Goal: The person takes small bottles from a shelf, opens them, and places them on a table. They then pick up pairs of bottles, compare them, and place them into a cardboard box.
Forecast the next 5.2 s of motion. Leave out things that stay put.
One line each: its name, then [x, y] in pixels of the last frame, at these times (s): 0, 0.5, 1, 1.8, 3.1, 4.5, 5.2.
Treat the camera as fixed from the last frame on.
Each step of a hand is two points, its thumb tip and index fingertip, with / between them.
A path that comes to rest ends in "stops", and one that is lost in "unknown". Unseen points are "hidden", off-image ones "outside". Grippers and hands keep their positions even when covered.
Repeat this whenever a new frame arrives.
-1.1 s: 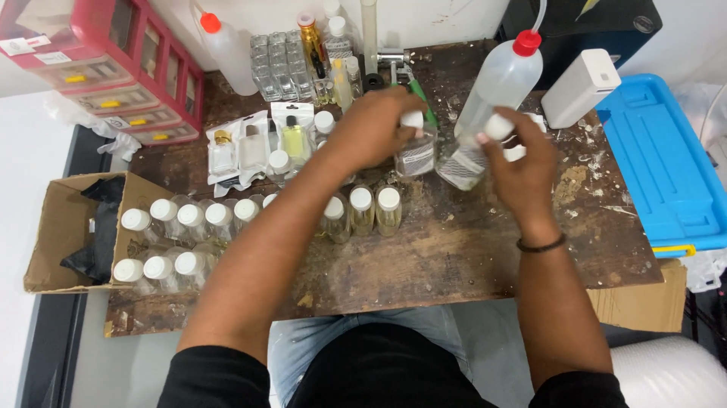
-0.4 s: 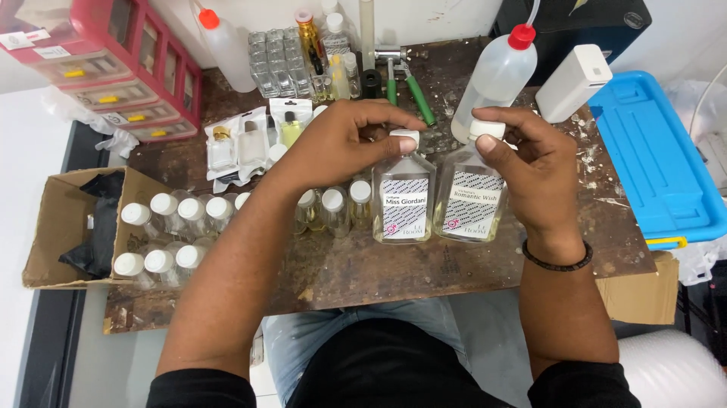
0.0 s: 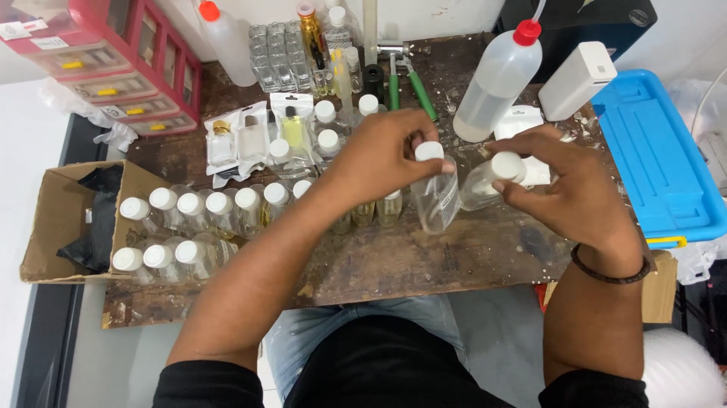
clear Miss Giordani bottle with white cap: [434, 193] [433, 199] [420, 195] [414, 194] stops
clear Romantic Wish bottle with white cap: [486, 184] [457, 196] [444, 196] hidden [441, 190] stops
clear labeled bottle with white cap and yellowish residue: [289, 170] [289, 170] [289, 170] [278, 157] [261, 124] [402, 244] [352, 242]
clear Minuet Sparkle bottle with white cap: [329, 150] [329, 150] [329, 150] [319, 153] [365, 121] [471, 188] [467, 179]
left hand: [449, 171]/[434, 152] [434, 195]/[429, 165] [427, 195]/[420, 161] [274, 158]/[282, 139] [261, 87]/[255, 68] [383, 225]/[377, 205] [327, 239]/[312, 223]
right hand: [498, 184]/[491, 149] [472, 201]/[448, 185] [455, 198]/[434, 184] [335, 145]/[311, 131] [378, 82]/[376, 51] [487, 183]/[467, 160] [370, 274]/[377, 222]

